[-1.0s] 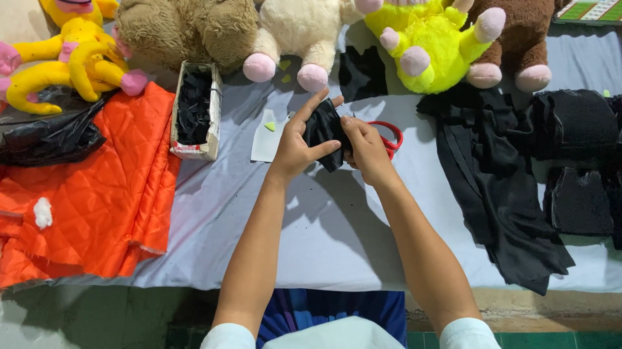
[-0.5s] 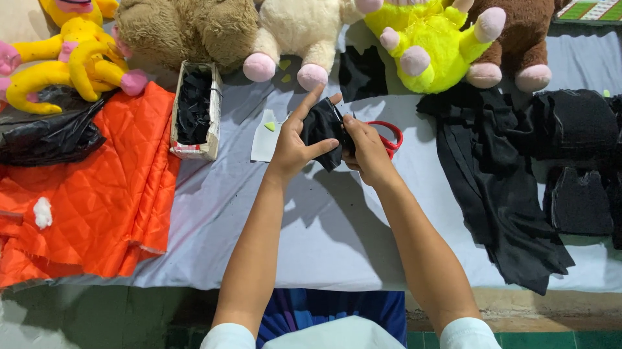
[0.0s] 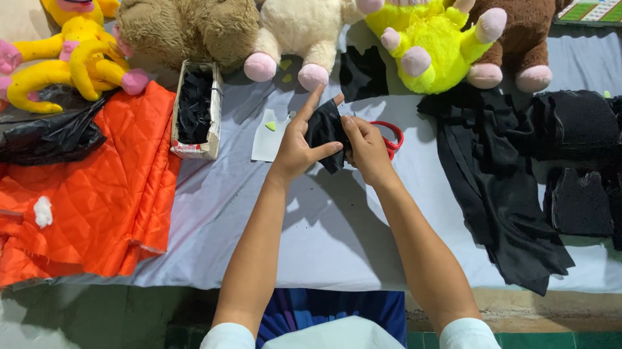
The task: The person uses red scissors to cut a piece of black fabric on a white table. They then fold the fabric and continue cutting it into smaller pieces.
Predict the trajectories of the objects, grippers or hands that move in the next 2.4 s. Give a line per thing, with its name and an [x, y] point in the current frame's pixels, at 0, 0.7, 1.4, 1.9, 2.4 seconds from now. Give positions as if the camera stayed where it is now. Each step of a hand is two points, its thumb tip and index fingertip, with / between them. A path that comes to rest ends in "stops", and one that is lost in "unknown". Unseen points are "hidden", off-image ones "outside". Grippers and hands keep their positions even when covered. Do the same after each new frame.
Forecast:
left hand: [341, 145]/[321, 84] [337, 146]/[314, 82] [337, 148]/[316, 82] [340, 149]/[320, 82] [321, 116]/[322, 117]

